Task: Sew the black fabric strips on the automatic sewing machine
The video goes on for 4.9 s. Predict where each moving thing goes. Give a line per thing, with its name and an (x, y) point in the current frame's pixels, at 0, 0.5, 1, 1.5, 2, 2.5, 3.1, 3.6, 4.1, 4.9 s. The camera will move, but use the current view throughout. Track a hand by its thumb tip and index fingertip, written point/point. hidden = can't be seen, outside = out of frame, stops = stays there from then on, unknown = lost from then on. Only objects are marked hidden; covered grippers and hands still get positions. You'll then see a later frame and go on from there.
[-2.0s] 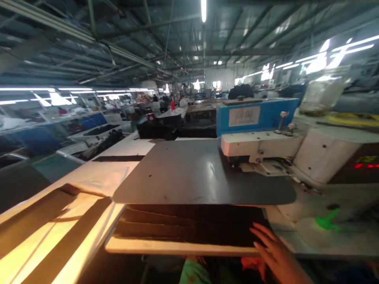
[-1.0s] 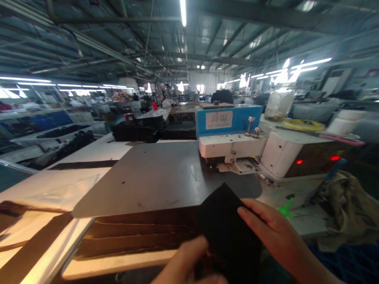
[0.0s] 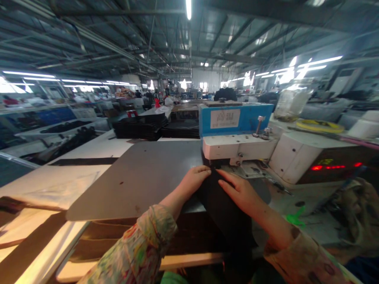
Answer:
black fabric strip: (227, 213) (226, 220) (229, 218) (231, 217) (232, 217) (234, 217) (233, 216) (232, 213) (229, 210) (226, 206)
left hand: (212, 173)/(214, 176) (211, 174)/(212, 177) (210, 176)/(212, 175) (214, 183)/(213, 177) (215, 183)/(212, 177) (218, 185)/(213, 177) stops
right hand: (221, 181)/(216, 170) (220, 186)/(211, 175) (221, 181)/(213, 177) (217, 173)/(213, 170) stops

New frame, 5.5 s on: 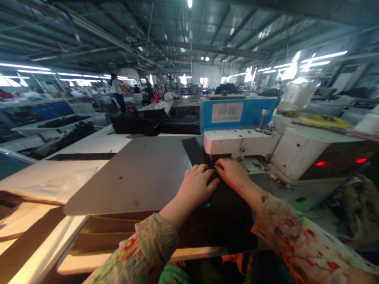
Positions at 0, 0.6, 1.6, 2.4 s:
black fabric strip: (224, 195) (222, 188) (214, 170) (196, 151)
left hand: (218, 181)/(216, 173) (218, 180)/(216, 173) (218, 180)/(216, 174) (209, 174)/(212, 169)

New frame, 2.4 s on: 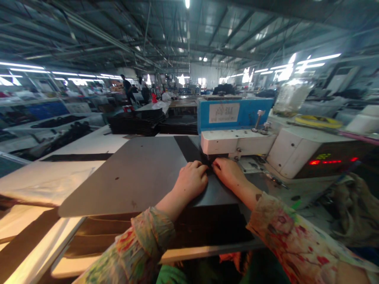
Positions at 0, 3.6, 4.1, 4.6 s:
left hand: (206, 174)/(209, 169) (128, 253)/(127, 265) outside/(203, 278) outside

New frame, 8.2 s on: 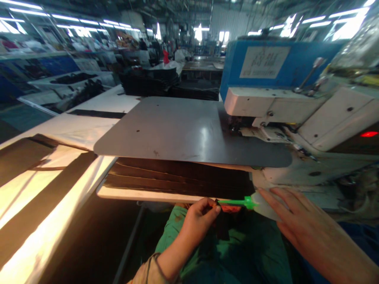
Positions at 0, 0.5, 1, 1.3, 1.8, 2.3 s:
black fabric strip: (221, 226) (224, 235) (228, 235) (226, 239) (226, 239) (229, 241)
squeeze bottle with green nozzle: (263, 205) (299, 194) (297, 190) stops
left hand: (222, 207)/(215, 212) (222, 215)/(218, 218) (228, 214)/(220, 220) (225, 220)/(223, 224) (227, 219)/(230, 221) (226, 228)/(227, 236)
right hand: (285, 216)/(260, 191) (290, 199)/(294, 191) (262, 221)/(260, 206) (232, 223)/(223, 212) (235, 219)/(226, 208) (234, 219)/(226, 215)

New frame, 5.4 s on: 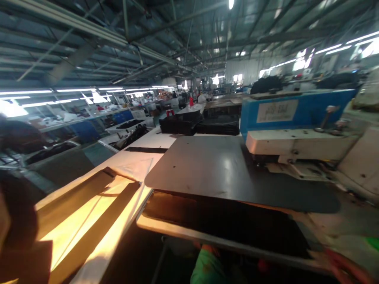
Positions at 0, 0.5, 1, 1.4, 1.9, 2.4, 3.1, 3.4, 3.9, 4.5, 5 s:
black fabric strip: hidden hidden (305, 248) (299, 220) (286, 222) (288, 223) (293, 224) (293, 224) (293, 223) (292, 221) (290, 217)

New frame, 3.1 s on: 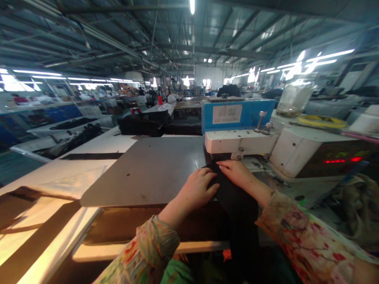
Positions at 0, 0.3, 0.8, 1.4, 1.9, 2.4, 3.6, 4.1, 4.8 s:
black fabric strip: (240, 215) (241, 215) (241, 214) (240, 212) (239, 209) (237, 206) (230, 198) (226, 194) (224, 188)

